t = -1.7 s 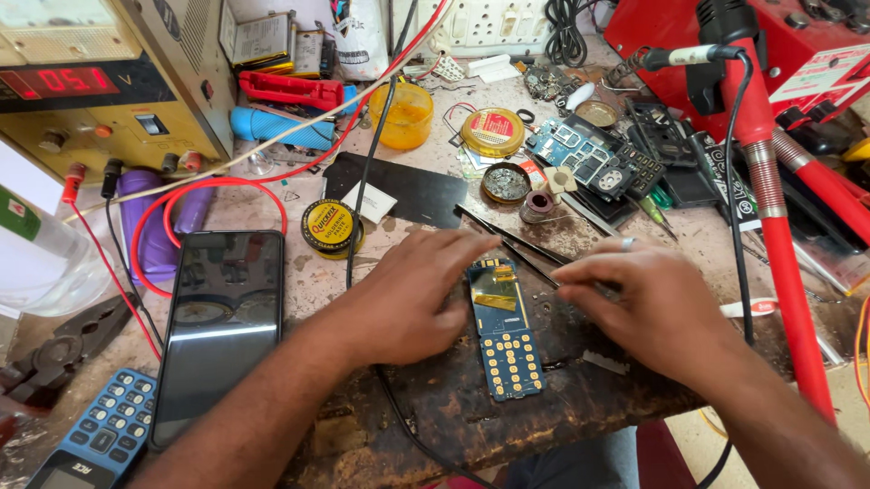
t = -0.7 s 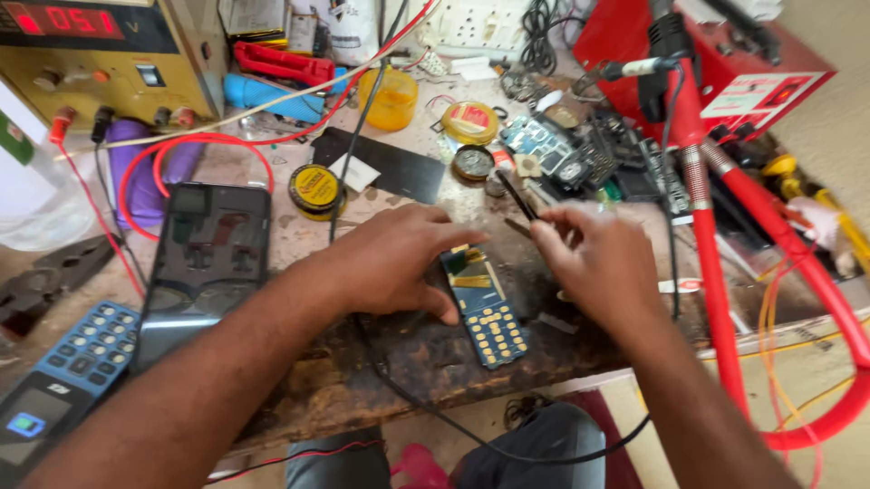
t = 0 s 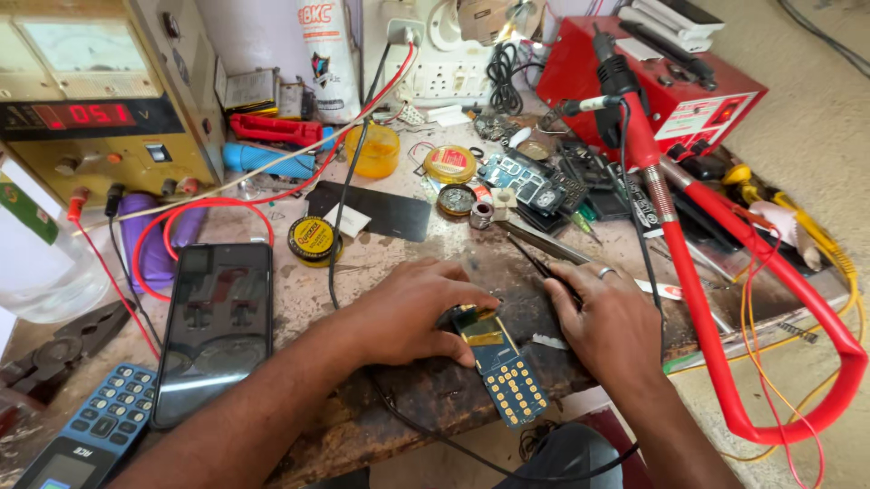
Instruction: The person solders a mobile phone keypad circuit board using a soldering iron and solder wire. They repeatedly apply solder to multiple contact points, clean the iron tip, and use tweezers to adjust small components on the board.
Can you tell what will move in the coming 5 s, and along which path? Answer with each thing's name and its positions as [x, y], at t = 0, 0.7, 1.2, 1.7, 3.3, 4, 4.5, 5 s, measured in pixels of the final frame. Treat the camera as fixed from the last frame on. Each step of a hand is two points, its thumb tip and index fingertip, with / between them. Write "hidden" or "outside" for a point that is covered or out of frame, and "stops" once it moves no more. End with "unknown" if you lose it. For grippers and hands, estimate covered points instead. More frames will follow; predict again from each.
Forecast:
black tweezers: [536, 264] [445, 223] [439, 222] [441, 228] hidden [300, 196] [311, 204] [386, 322]
hot air gun with red hose: [629, 109] [638, 100] [735, 81] hidden hidden hidden hidden [547, 483]
black soldering iron cable: [483, 459] [483, 459] [483, 459] [483, 459] [489, 450] [425, 244] [391, 241] [396, 354]
left hand: [467, 372]/[494, 305] [460, 228]/[462, 221] [453, 232]/[452, 229] [467, 253]/[459, 234] outside/[534, 460] [290, 212]/[280, 193] [296, 223]/[283, 202] [344, 330]/[363, 302]
right hand: [551, 282]/[556, 263] [637, 143]/[673, 127] [714, 108]/[775, 70] unknown

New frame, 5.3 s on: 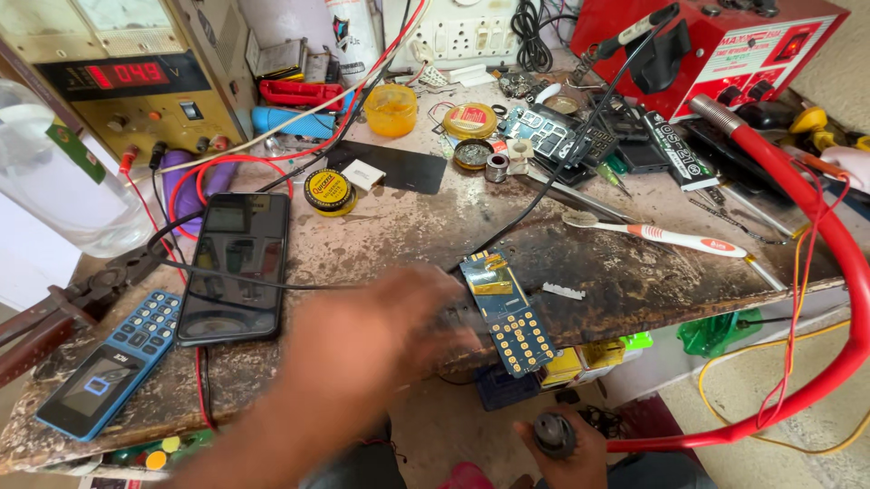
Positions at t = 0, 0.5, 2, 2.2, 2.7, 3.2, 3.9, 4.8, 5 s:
blue phone keypad circuit board: [507, 312] [511, 309] [520, 305] [520, 305] [520, 305] [526, 301] [511, 289] stops
black tweezers: [433, 286] [512, 354] [417, 176] [441, 201] [512, 227] [533, 255] [521, 238] [487, 169] [487, 171]
hot air gun with red hose: [553, 435] [549, 415] [522, 415] [522, 418] [525, 422] [527, 422] [529, 419] [526, 407] [524, 406]
black soldering iron cable: [340, 287] [340, 287] [415, 188] [436, 236] [514, 198] stops
left hand: [459, 351]/[447, 291] [520, 384]/[503, 318] [384, 192]/[391, 183] [423, 222]/[422, 206] [481, 283]/[540, 216] [484, 296]/[544, 274] [481, 285]/[541, 263] [496, 192]/[507, 171] [498, 197]/[503, 176]
right hand: [524, 432]/[543, 423] [512, 413]/[527, 407] [489, 419]/[508, 407] [492, 423]/[508, 404] [496, 425]/[512, 418] [499, 425]/[515, 416] [501, 421]/[515, 412] [495, 414]/[510, 403] [496, 413]/[511, 401]

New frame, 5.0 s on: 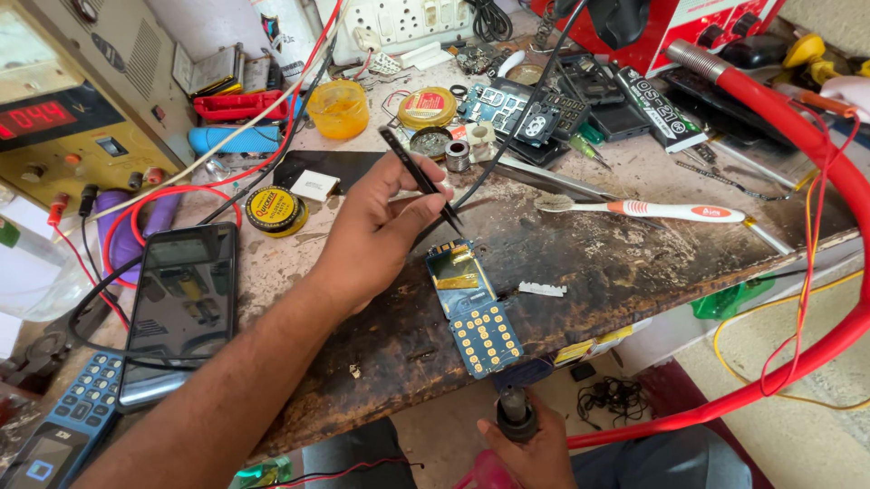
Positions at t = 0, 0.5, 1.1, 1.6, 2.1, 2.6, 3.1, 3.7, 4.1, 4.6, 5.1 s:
black tweezers: [421, 178] [427, 189] [431, 191] [427, 190] [408, 170] [408, 284] [389, 323] [380, 332] [374, 356] [376, 362] [377, 366]
hot air gun with red hose: [515, 414] [510, 411] [512, 412] [513, 410] [523, 412] [510, 423] [491, 439] [513, 411] stops
left hand: [439, 205]/[441, 181] [443, 213]/[438, 195] [445, 214]/[440, 197] [444, 213]/[438, 200] [431, 193]/[424, 172] [432, 292]/[420, 260] [421, 342]/[409, 315] [409, 354]/[397, 324] [410, 373]/[395, 345] [412, 377]/[398, 349] [413, 378]/[399, 353]
right hand: [485, 426]/[502, 409] [481, 419]/[499, 409] [482, 418]/[501, 410] [484, 416]/[502, 410] [494, 406]/[513, 384] [475, 399]/[508, 360] [467, 450]/[491, 407] [475, 415]/[495, 390] stops

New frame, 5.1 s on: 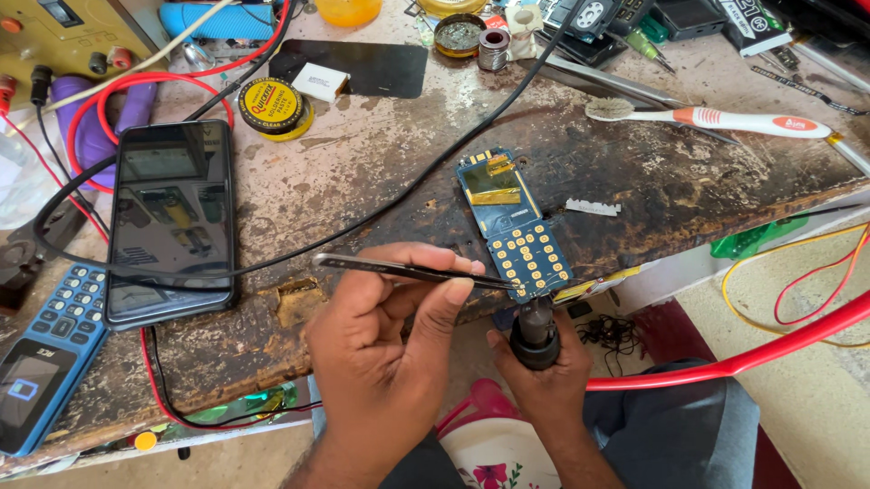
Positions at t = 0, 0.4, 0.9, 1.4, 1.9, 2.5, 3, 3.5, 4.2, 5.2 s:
black tweezers: [415, 273] [419, 277] [424, 287] [420, 288] [416, 285] [418, 286] [422, 291] stops
left hand: [457, 288]/[441, 259] [462, 292]/[445, 262] [468, 298]/[448, 270] [466, 297]/[447, 269] [464, 296]/[445, 268] [463, 299]/[444, 271] [466, 301]/[447, 273] stops

